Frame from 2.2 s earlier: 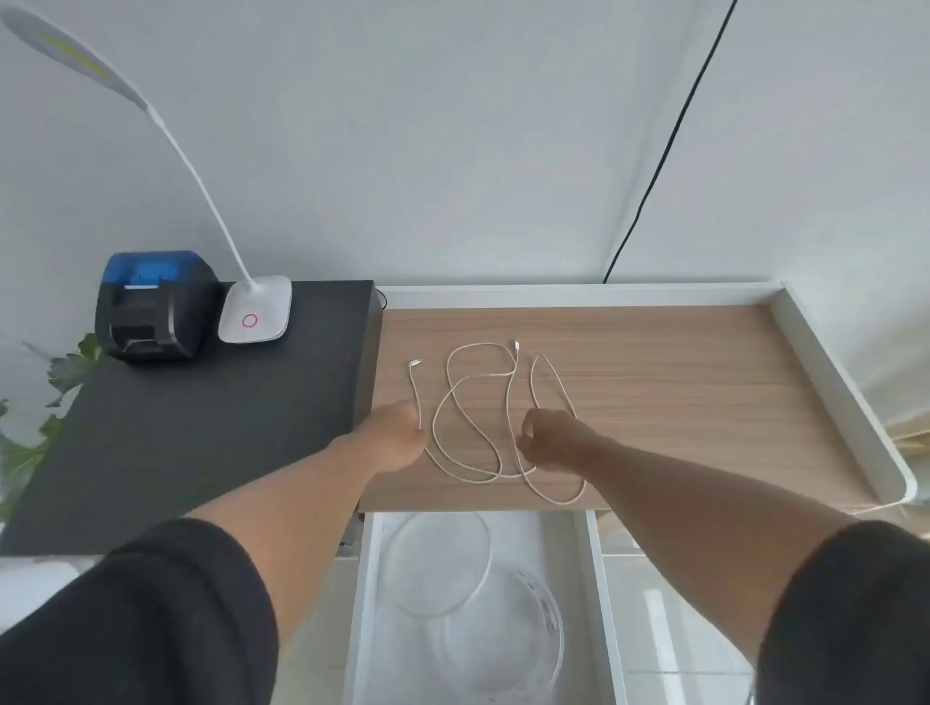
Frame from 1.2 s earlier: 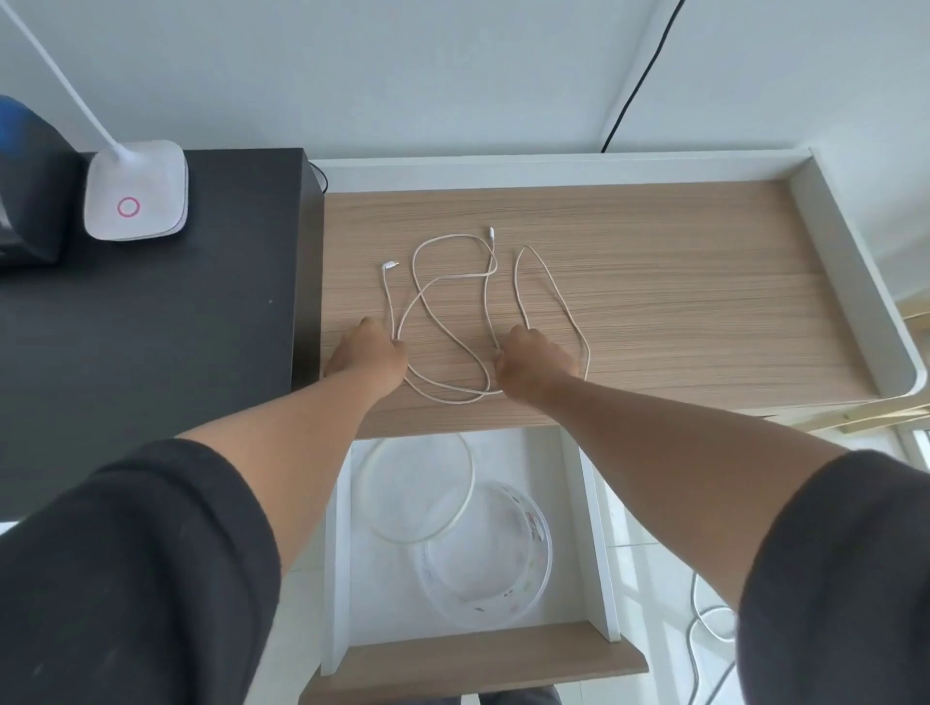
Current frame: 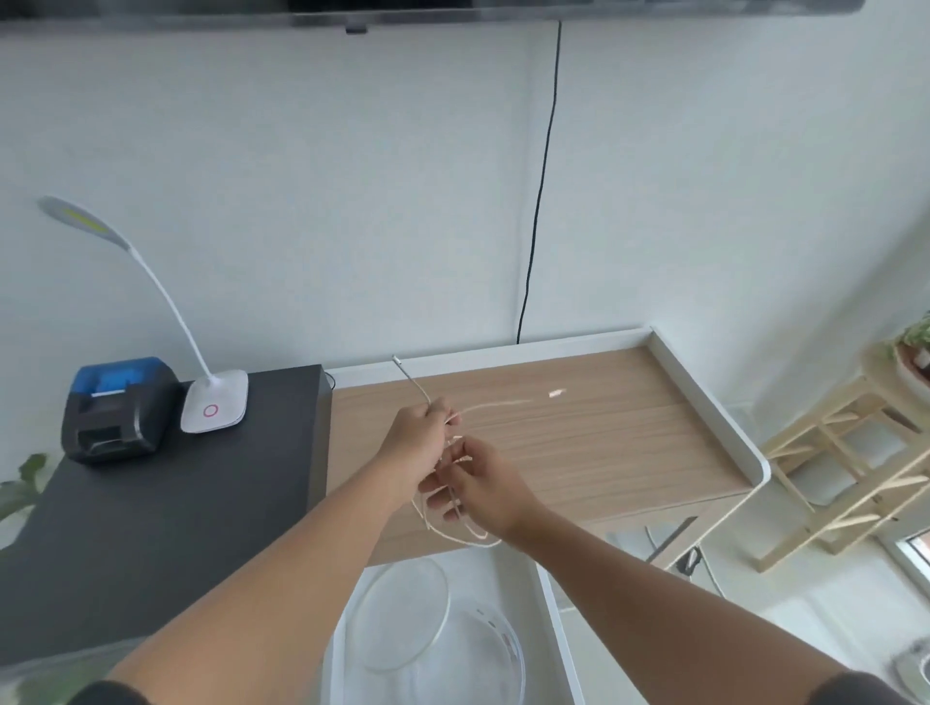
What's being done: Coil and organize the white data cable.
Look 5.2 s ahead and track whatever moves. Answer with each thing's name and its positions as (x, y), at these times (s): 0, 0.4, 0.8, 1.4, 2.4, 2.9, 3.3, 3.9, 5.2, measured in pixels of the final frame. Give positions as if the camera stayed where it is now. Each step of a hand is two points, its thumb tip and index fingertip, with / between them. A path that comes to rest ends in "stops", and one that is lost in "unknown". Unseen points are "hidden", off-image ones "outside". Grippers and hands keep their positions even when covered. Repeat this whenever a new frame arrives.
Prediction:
white data cable: (453, 501) (453, 471) (450, 410) (460, 274) (447, 197) (443, 199) (402, 203) (422, 205) (286, 242)
left hand: (442, 397)/(460, 420) (444, 342)/(473, 368) (455, 284)/(479, 319) (474, 171)/(490, 213) (454, 173)/(441, 218) (517, 44)/(504, 100) (520, 25)/(512, 103) (461, 134)/(488, 179) (352, 89)/(340, 111)
right hand: (445, 465)/(443, 470) (490, 340)/(459, 350) (523, 223)/(509, 227) outside outside (527, 99)/(464, 125) (533, 166)/(476, 171) (526, 114)/(485, 123) (394, 194)/(373, 269)

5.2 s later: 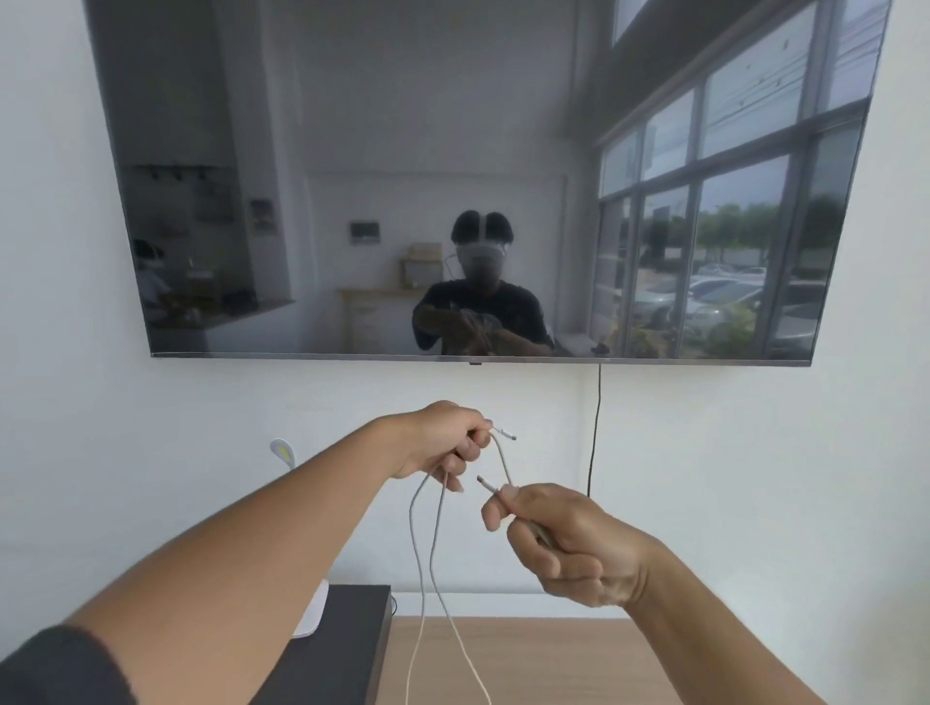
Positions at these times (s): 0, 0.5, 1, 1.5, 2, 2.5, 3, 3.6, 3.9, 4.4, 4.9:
white data cable: (443, 501) (488, 482) (503, 479) (515, 423) (522, 432) (563, 408) (538, 432) (524, 478) (522, 481) (543, 455) (531, 510)
left hand: (484, 424)/(480, 439) (496, 435)/(487, 465) (489, 483)/(484, 510) (497, 423)/(501, 440) (538, 328)/(541, 356) (545, 363)/(541, 392) (492, 443)/(490, 467) (500, 395)/(503, 425) (504, 396)/(510, 431) (495, 499)/(505, 538) (445, 483)/(454, 494)
right hand: (506, 487)/(493, 527) (546, 444)/(516, 455) (601, 392)/(601, 398) (606, 313)/(608, 318) (536, 384)/(518, 397) (571, 371)/(543, 365) (587, 364)/(600, 363) (530, 441)/(503, 452) (535, 436)/(501, 432) (574, 414)/(544, 394) (559, 421)/(544, 437)

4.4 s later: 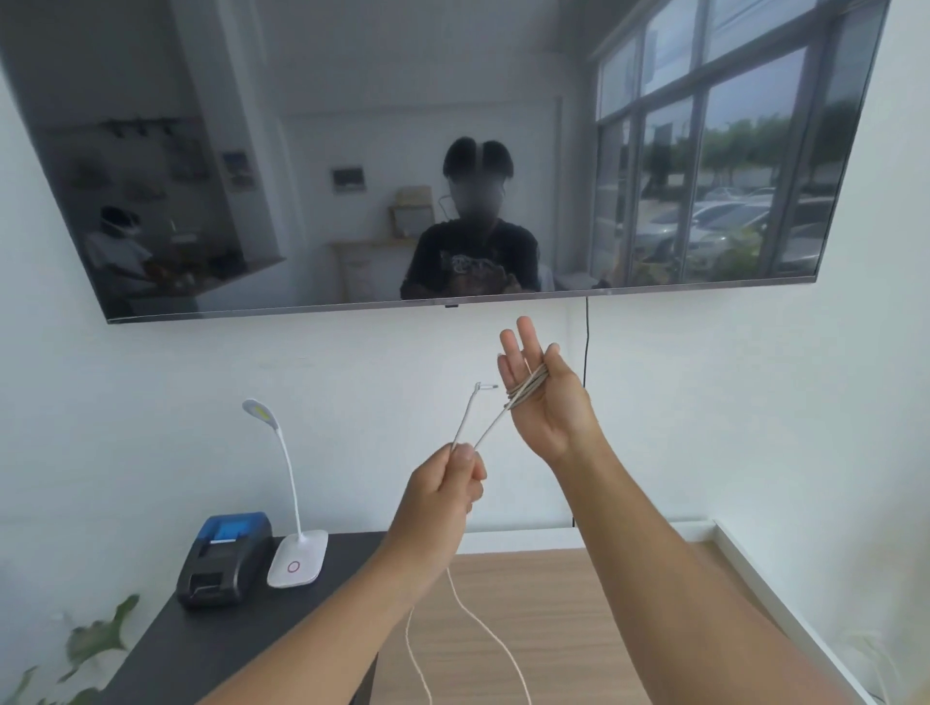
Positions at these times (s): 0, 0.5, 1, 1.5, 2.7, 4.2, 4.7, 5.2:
white data cable: (516, 397) (503, 455) (499, 425) (486, 421) (506, 462) (482, 454) (485, 411) (530, 379)
left hand: (463, 446)/(474, 485) (417, 433)/(425, 444) (473, 349)/(486, 385) (450, 402)/(461, 439) (479, 363)/(489, 394) (460, 348)/(464, 369) (463, 362)/(475, 397) (427, 435)/(430, 454)
right hand: (552, 351)/(518, 332) (527, 359)/(507, 378) (506, 383)/(462, 399) (502, 372)/(475, 372) (523, 407)/(456, 441) (477, 399)/(433, 419) (491, 358)/(462, 385) (549, 342)/(526, 330)

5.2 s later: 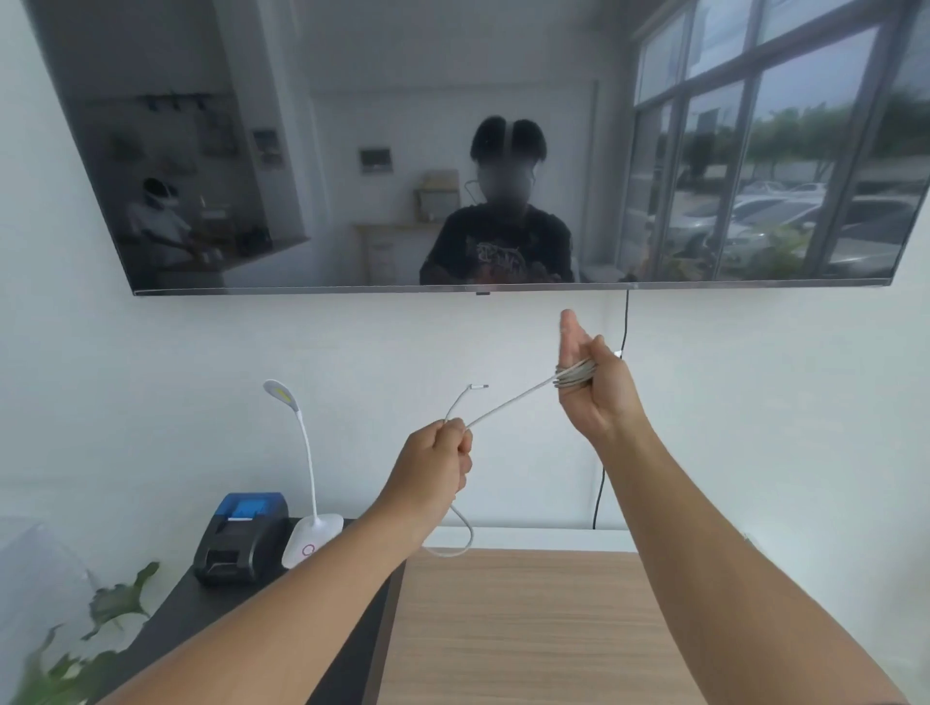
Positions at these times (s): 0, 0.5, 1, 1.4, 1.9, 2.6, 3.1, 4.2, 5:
white data cable: (570, 376) (506, 422) (496, 438) (507, 437) (520, 422) (498, 404) (473, 447) (500, 437) (495, 467)
left hand: (456, 431)/(458, 452) (455, 400)/(458, 403) (483, 377)/(475, 396) (430, 353)/(454, 386) (313, 421)/(346, 428) (488, 413)/(499, 437) (445, 418)/(439, 426) (475, 482)/(457, 504) (500, 389)/(481, 417)
right hand: (590, 338)/(565, 323) (479, 413)/(459, 465) (540, 366)/(447, 437) (513, 392)/(462, 408) (536, 389)/(506, 388) (494, 353)/(481, 362) (447, 397)/(447, 426) (506, 363)/(480, 369) (537, 382)/(449, 451)

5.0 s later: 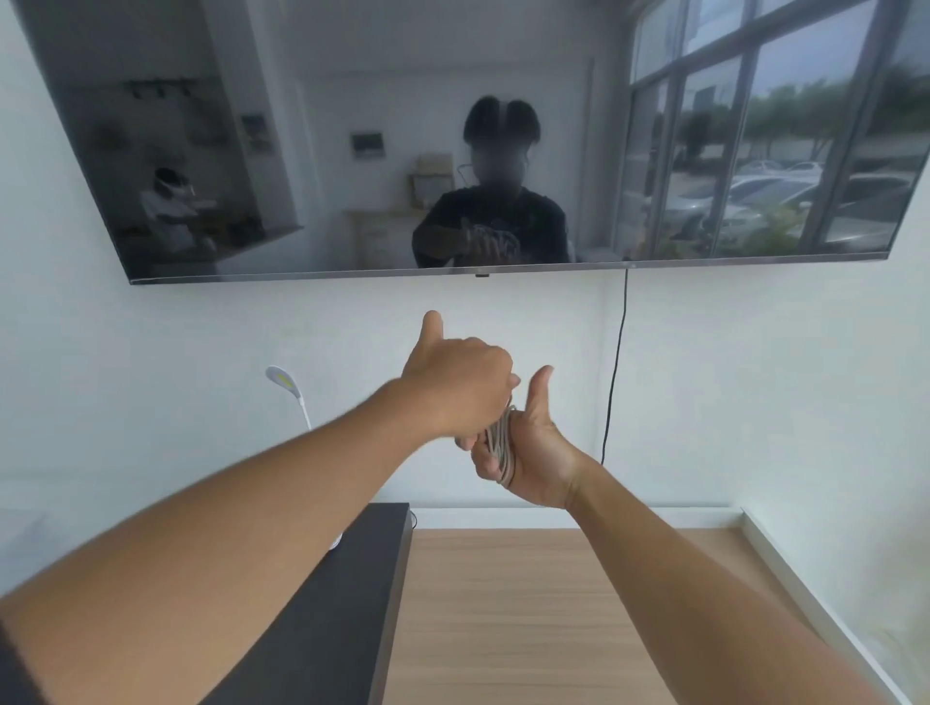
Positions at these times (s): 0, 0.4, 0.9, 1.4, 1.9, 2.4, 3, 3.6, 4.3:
white data cable: (500, 443) (500, 429) (489, 418) (519, 456) (507, 441) (537, 464) (525, 423) (504, 417) (523, 408)
left hand: (503, 367)/(485, 395) (486, 436)/(482, 461) (472, 422)/(494, 431) (511, 464)/(507, 476) (493, 370)/(523, 401) (528, 426)/(529, 430) (508, 371)/(503, 379) (477, 360)/(480, 373) (501, 377)/(523, 386)
right hand: (540, 360)/(454, 429) (487, 385)/(457, 393) (486, 367)/(455, 368) (507, 411)/(468, 418) (483, 390)/(495, 414) (499, 451)/(505, 476) (513, 387)/(506, 414) (503, 376)/(487, 410) (532, 367)/(524, 405)

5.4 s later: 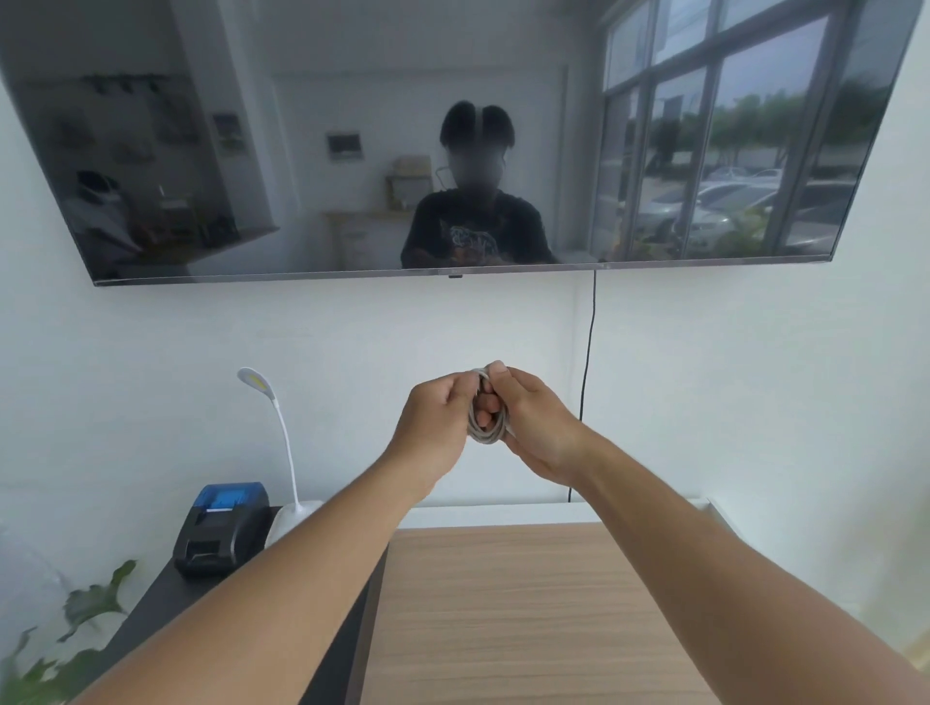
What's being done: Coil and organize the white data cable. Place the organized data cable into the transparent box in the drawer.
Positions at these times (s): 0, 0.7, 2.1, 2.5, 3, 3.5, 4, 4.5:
white data cable: (487, 407) (466, 394) (470, 402) (472, 468) outside outside outside outside
left hand: (469, 378)/(490, 406) (445, 361)/(451, 384) (450, 378)/(455, 395) (456, 438)/(464, 461) (455, 687)/outside outside outside outside
right hand: (491, 364)/(486, 404) (496, 401)/(490, 402) (486, 411)/(496, 405) (486, 477)/(477, 479) outside outside outside outside

